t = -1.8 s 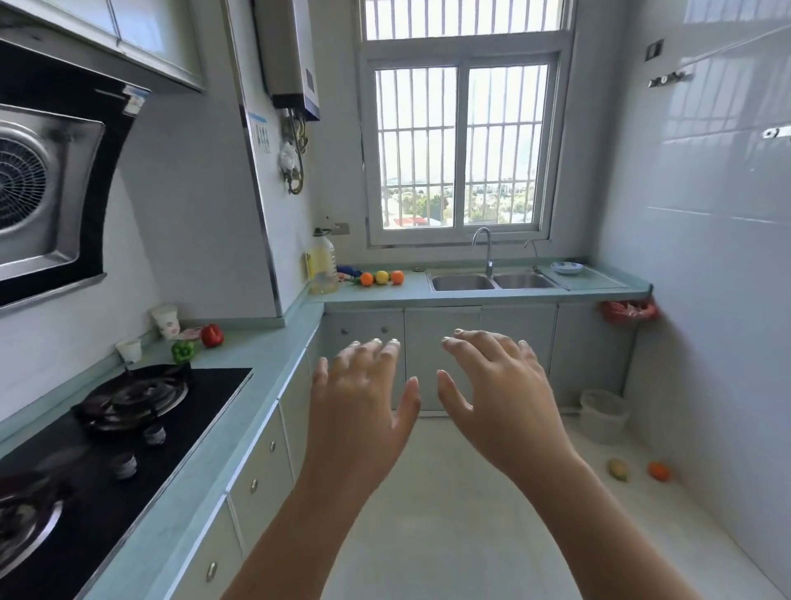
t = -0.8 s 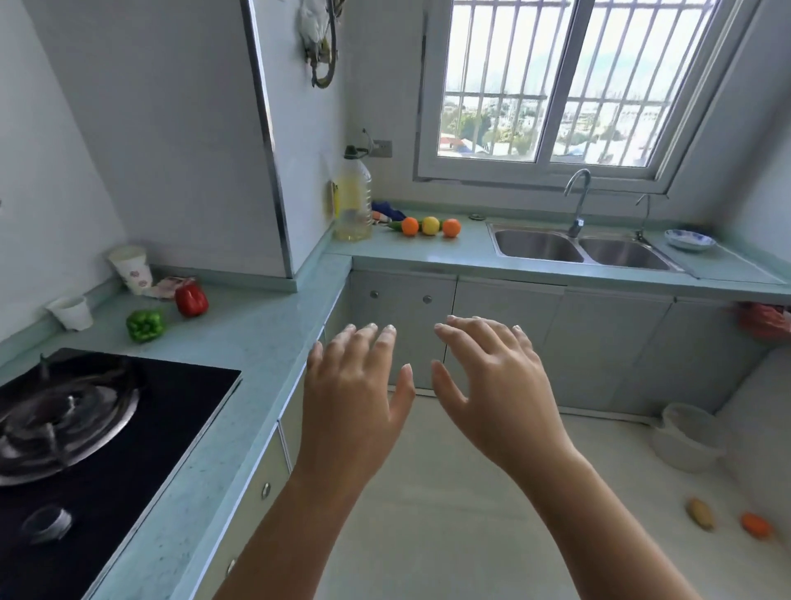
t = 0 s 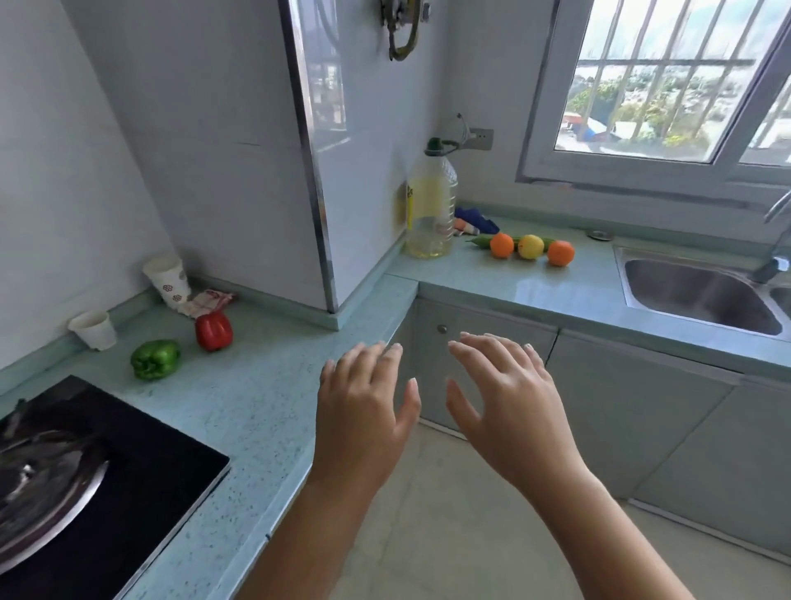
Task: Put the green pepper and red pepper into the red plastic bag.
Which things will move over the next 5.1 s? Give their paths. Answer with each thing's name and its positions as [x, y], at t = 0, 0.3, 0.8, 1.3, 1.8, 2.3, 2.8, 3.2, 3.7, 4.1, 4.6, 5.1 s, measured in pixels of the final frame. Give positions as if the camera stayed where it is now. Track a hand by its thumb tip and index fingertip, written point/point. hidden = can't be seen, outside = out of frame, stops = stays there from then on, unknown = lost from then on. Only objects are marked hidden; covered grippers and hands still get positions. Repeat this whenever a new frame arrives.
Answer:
green bell pepper: [156, 359] [156, 359] [156, 359] [156, 359] [156, 359] [162, 355] [160, 350] [159, 332] [128, 382] [63, 519] outside hidden
red bell pepper: [214, 330] [214, 330] [214, 330] [214, 330] [214, 330] [205, 332] [209, 331] [204, 308] [175, 328] [133, 401] outside hidden
left hand: [408, 377]/[393, 352] [364, 342]/[350, 329] [262, 300]/[251, 295] [194, 319]/[180, 322] [169, 335]/[149, 338] [179, 360]/[150, 347] [178, 352]/[145, 342] [177, 330]/[136, 323] [151, 374]/[94, 378] [101, 488]/[1, 533] unknown
right hand: [453, 376]/[455, 350] [402, 333]/[401, 316] [289, 286]/[293, 280] [223, 300]/[227, 299] [210, 332]/[204, 314] [194, 336]/[188, 316] [197, 338]/[193, 315] [194, 314]/[187, 288] [173, 341]/[153, 304] [135, 428]/[96, 373] outside unknown

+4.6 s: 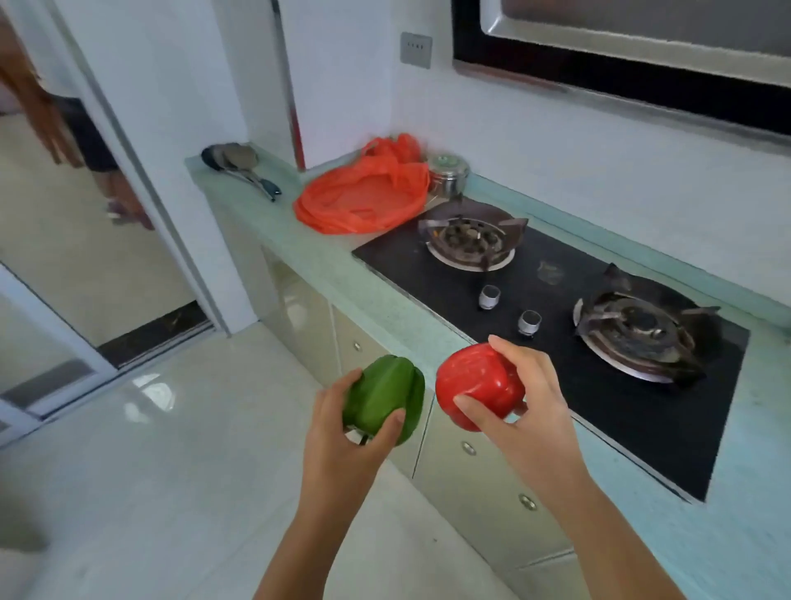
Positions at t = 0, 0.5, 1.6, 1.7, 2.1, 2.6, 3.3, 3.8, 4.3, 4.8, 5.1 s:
green bell pepper: [384, 397] [221, 385] [192, 199] [186, 188] [212, 177] [299, 161] [373, 185] [385, 184] stops
red bell pepper: [478, 386] [306, 343] [249, 193] [241, 186] [254, 180] [329, 171] [389, 197] [399, 197] [402, 197] stops
left hand: [401, 415]/[371, 373] [233, 392]/[189, 365] [189, 190]/[172, 175] [183, 182]/[166, 162] [203, 166]/[199, 154] [294, 153]/[292, 135] [370, 178]/[373, 163] [383, 171]/[385, 165] [384, 178]/[388, 166] [379, 172]/[385, 160] [367, 163]/[375, 156]
right hand: [456, 407]/[487, 347] [278, 359]/[298, 301] [222, 186]/[244, 162] [217, 180]/[233, 153] [231, 170]/[247, 147] [312, 155]/[333, 141] [377, 174]/[400, 173] [392, 172]/[413, 174] [392, 174]/[417, 173] [389, 177]/[409, 174] [378, 165]/[393, 169]

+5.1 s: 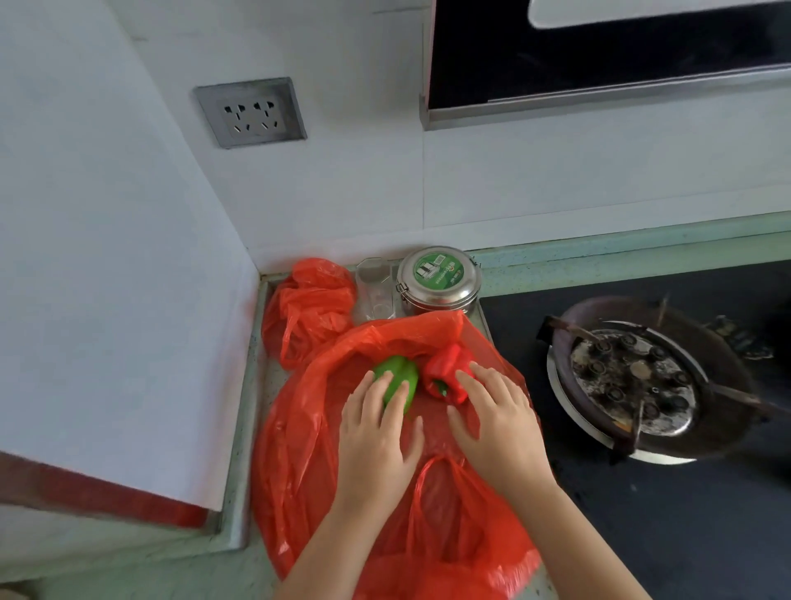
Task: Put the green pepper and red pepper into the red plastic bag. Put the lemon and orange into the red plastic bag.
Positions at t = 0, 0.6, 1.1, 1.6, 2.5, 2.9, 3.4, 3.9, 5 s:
left hand: [414, 416]/[404, 384] [445, 579]/[436, 522] outside unknown
right hand: [450, 406]/[457, 379] outside/[520, 548] outside unknown

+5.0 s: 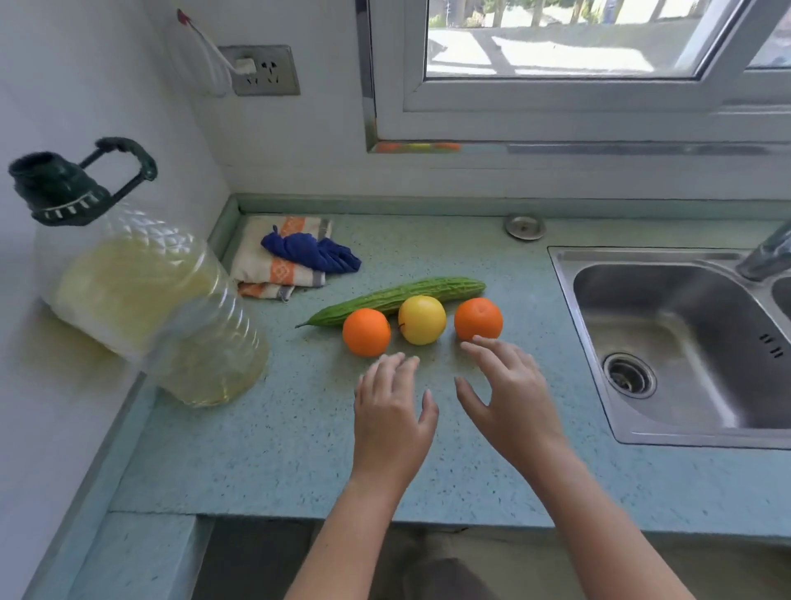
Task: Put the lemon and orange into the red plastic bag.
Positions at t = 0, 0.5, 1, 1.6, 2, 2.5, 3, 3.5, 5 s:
yellow lemon: [421, 319] [421, 319] [428, 316] [431, 318] [423, 315] [365, 385] [332, 529] outside hidden
orange: [478, 320] [478, 320] [473, 318] [474, 317] [483, 308] [438, 360] [412, 453] outside hidden
left hand: [427, 390]/[413, 363] [437, 325]/[418, 300] [443, 323]/[425, 290] [448, 329]/[427, 290] [441, 324]/[412, 279] [397, 401]/[346, 344] [373, 549]/[286, 486] outside unknown
right hand: [458, 380]/[465, 349] [471, 321]/[481, 296] [460, 323]/[472, 291] [458, 324]/[470, 291] [463, 317]/[481, 275] [413, 378]/[431, 319] [385, 491]/[386, 405] outside unknown

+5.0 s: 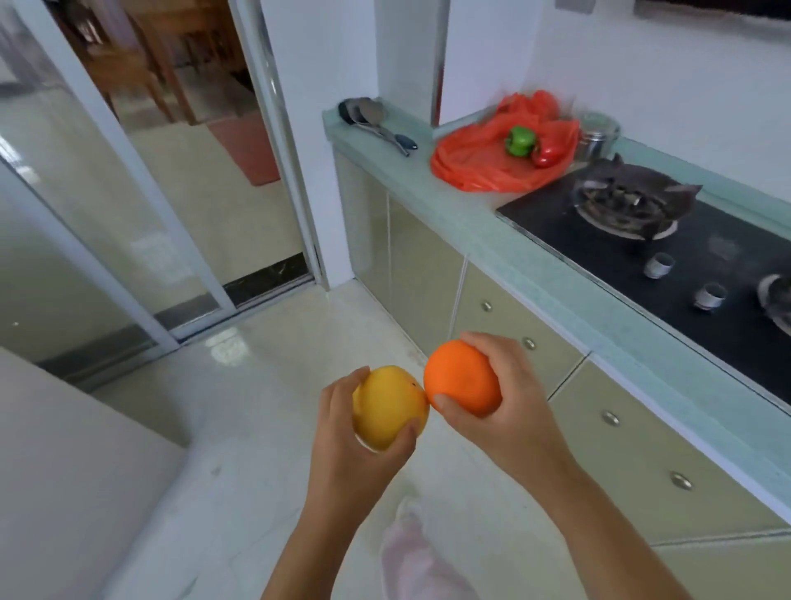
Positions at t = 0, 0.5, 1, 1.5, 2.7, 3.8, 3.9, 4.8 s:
yellow lemon: [389, 406] [365, 233] [371, 172] [351, 112] [485, 132] [493, 130] [493, 129] [487, 127]
orange: [462, 379] [425, 212] [423, 173] [388, 110] [508, 152] stops
left hand: [420, 429]/[374, 368] [383, 237]/[352, 198] [385, 172]/[364, 145] [357, 104]/[348, 93] [490, 119]/[489, 122] [497, 121]/[501, 118] [495, 120]/[497, 118] [456, 106]/[471, 105]
right hand: [434, 401]/[457, 334] [405, 211]/[423, 168] [403, 169]/[421, 137] [370, 99]/[388, 80] [497, 137]/[520, 132] [505, 134]/[532, 129] [505, 132]/[530, 128] [464, 118]/[483, 112]

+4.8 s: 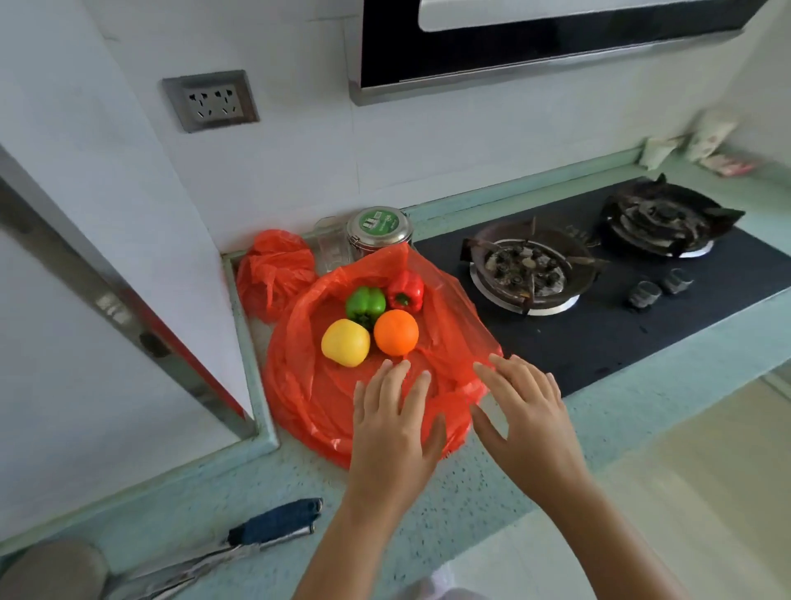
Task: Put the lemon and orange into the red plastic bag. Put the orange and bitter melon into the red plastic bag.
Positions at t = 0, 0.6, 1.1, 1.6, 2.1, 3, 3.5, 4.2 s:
left hand: [439, 410]/[425, 375] [663, 500]/[653, 452] outside outside outside outside outside outside
right hand: [471, 407]/[476, 368] [738, 519]/[743, 475] outside outside outside outside outside outside

